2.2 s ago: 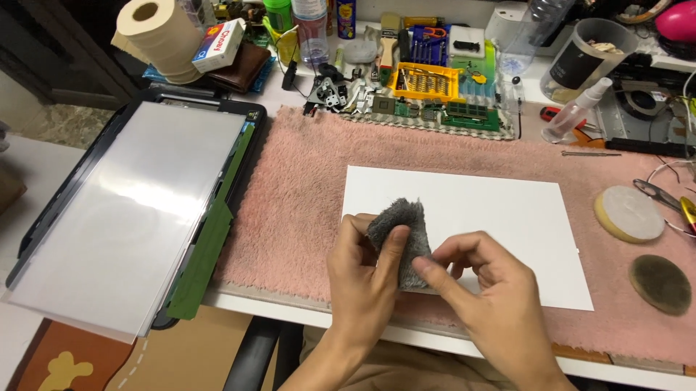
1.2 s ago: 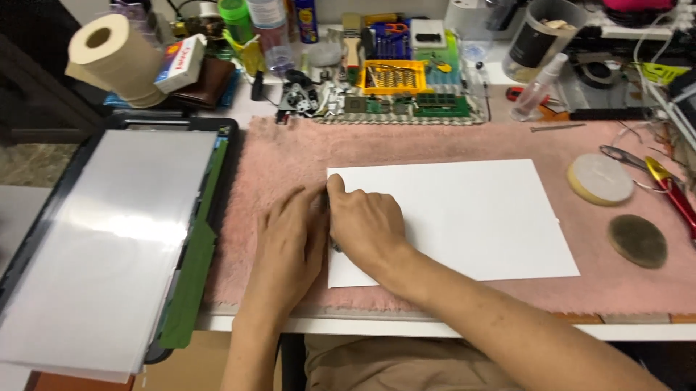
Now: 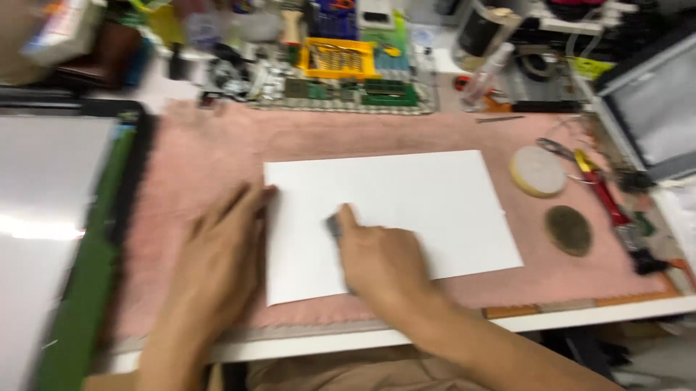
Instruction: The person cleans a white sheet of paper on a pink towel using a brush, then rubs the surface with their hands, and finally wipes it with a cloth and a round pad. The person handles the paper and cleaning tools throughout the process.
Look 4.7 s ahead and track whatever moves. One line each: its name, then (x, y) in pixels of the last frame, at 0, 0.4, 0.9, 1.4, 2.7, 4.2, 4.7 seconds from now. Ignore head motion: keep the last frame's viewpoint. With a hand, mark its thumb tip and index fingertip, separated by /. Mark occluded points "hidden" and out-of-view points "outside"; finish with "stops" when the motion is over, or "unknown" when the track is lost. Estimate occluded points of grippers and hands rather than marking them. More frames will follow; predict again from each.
small grey cloth: (343, 244) (521, 227) (354, 157) (282, 215) (376, 232) (510, 263) (534, 120)
left hand: (256, 228)/(267, 189) (271, 224)/(254, 175) (249, 213)/(251, 198) (236, 212)/(245, 176) (281, 234)/(263, 184) (261, 218)/(257, 188) (269, 196)/(241, 161)
right hand: (364, 247)/(355, 222) (518, 214)/(534, 208) (350, 163)/(332, 142) (287, 227)/(253, 208) (410, 233)/(362, 225) (534, 270)/(488, 240) (554, 104)/(557, 82)

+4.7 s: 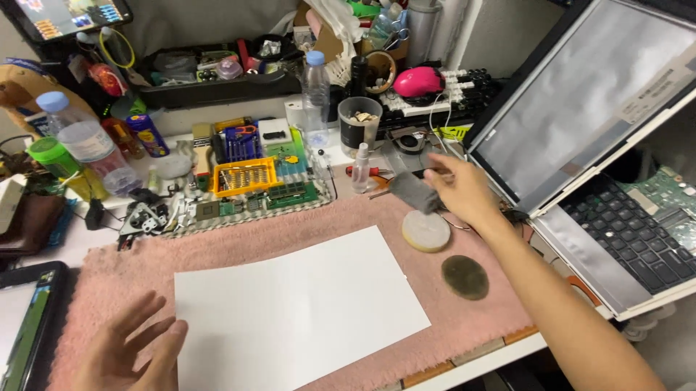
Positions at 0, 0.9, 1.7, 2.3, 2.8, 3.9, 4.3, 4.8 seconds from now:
white sheet of paper: (296, 313) (327, 301) (288, 310) (283, 314) (302, 298) stops
round white and yellow pad: (426, 230) (426, 230) (426, 230) (426, 230) (423, 225) (197, 287) (202, 307) (201, 305)
left hand: (181, 323)/(154, 296) (178, 339)/(191, 304) (180, 342)/(186, 312) (177, 347)/(180, 321) (160, 334)/(156, 312) (214, 349)/(153, 300) (210, 346)/(155, 301) (213, 368)/(156, 290)
right hand: (424, 177)/(424, 159) (457, 283)/(445, 251) (487, 246)/(480, 236) (490, 255)/(497, 237) (407, 243)/(426, 217) (217, 306)/(185, 300) (221, 324)/(190, 321) (218, 322)/(188, 320)

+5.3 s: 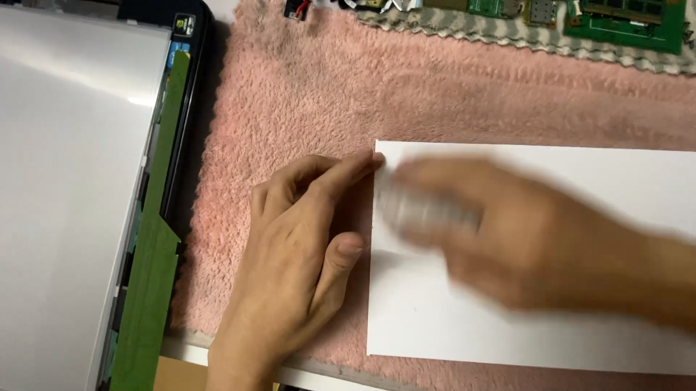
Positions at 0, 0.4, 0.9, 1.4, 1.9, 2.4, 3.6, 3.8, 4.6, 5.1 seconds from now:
round white and yellow pad: (426, 206) (432, 225) (447, 292) (462, 274) (404, 299) (417, 212) (613, 171) (536, 177) (520, 338) (581, 264)
left hand: (356, 238)/(367, 153) (359, 230)/(375, 159) (376, 226)/(385, 179) (386, 235)/(382, 179) (329, 213)/(353, 199) (321, 215)/(348, 180) (395, 256)/(395, 187) (390, 231)/(403, 182) (390, 235)/(401, 188) (386, 232)/(397, 184)
right hand: (441, 260)/(405, 246) (431, 281)/(397, 248) (466, 322)/(410, 309) (475, 319)/(427, 296) (412, 334)/(370, 303) (424, 271)/(392, 242) (555, 221)/(557, 168) (505, 235)/(478, 191) (547, 376)/(487, 319) (581, 312)/(543, 267)

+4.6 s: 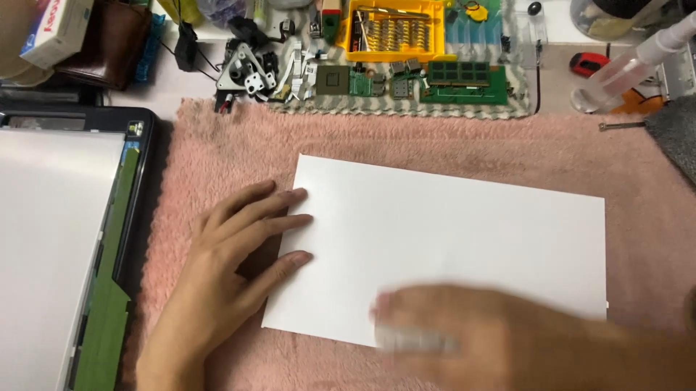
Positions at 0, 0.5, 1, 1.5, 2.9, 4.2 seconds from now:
round white and yellow pad: (415, 331) (452, 262) (500, 207) (493, 345) (295, 210) (596, 228)
left hand: (308, 260)/(313, 221) (306, 258)/(311, 219) (304, 257)/(309, 216) (304, 253)/(309, 209) (320, 298)/(258, 225) (324, 323)/(242, 203)
right hand: (435, 359)/(393, 320) (459, 301)/(426, 269) (487, 267)/(459, 234) (521, 343)/(477, 285) (293, 239)/(260, 206) (580, 248)/(553, 207)

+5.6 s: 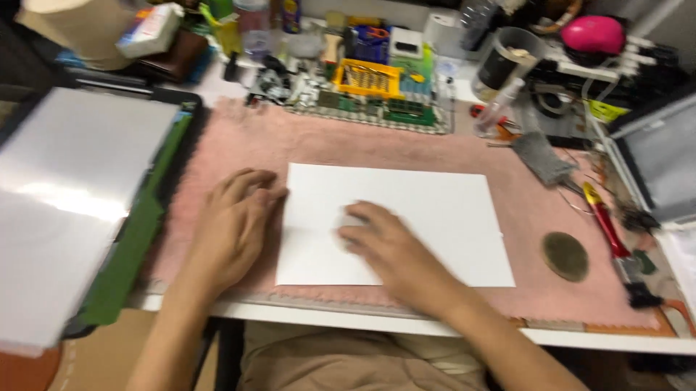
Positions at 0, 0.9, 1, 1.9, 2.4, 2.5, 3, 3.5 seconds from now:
white sheet of paper: (391, 226) (391, 226) (391, 226) (390, 217) (410, 228) (410, 228) (410, 203) (393, 217)
round white and yellow pad: (359, 225) (441, 247) (493, 254) (523, 182) (525, 182) (526, 182) (528, 181) hidden
left hand: (260, 197)/(290, 196) (261, 198)/(280, 192) (267, 204)/(279, 193) (272, 201)/(287, 183) (262, 206)/(274, 186) (262, 205)/(274, 186) (262, 212)/(254, 207) (254, 207)/(272, 215)
right hand: (359, 250)/(342, 231) (434, 273)/(414, 257) (479, 279)/(460, 253) (512, 199)/(514, 171) (555, 234)/(545, 205) (556, 234)/(545, 206) (551, 230)/(547, 227) (533, 224)/(525, 207)

